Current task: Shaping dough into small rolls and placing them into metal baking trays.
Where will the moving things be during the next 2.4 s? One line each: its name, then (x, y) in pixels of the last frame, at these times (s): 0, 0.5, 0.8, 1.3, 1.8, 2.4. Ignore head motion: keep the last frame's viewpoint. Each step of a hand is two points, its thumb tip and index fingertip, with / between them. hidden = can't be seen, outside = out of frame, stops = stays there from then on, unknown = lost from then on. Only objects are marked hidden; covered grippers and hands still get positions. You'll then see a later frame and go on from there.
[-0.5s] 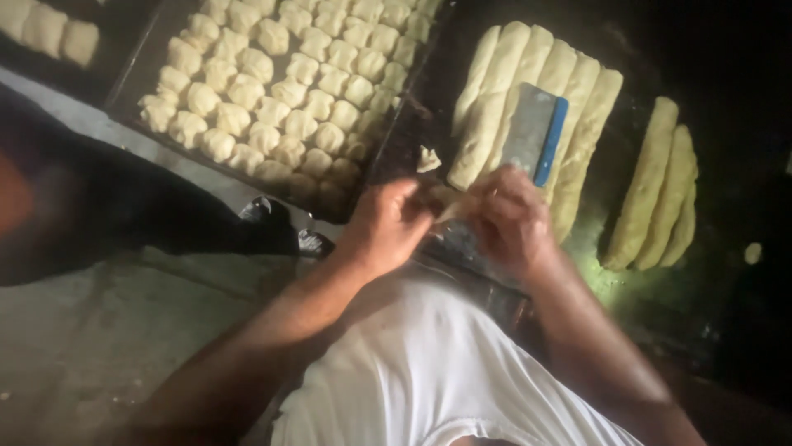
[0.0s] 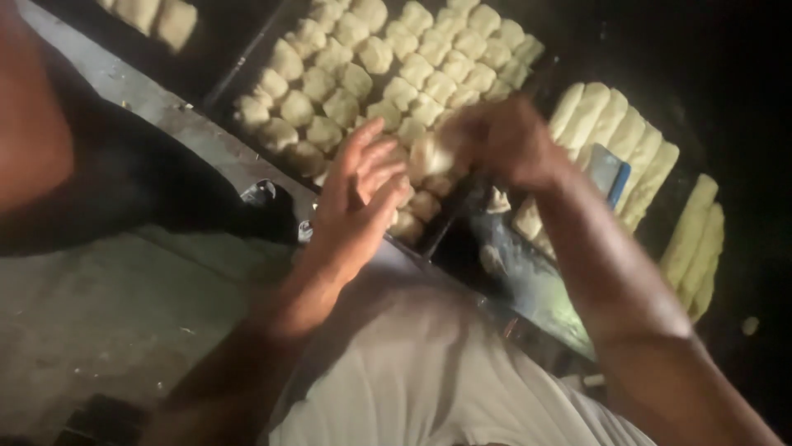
small shaped dough roll: (429, 155) (448, 2) outside outside outside outside
small cut dough piece: (666, 154) (666, 154) (666, 154) (666, 154) (666, 154) (663, 128)
left hand: (401, 190)/(379, 128) (322, 189)/(323, 171) (318, 185)/(322, 168) (321, 203)/(333, 170) (380, 211)/(390, 185) (509, 229)/(525, 208)
right hand: (450, 136)/(448, 131) outside/(469, 1) (442, 7)/outside (426, 9)/outside (680, 102)/(664, 108) (668, 127)/(688, 107)

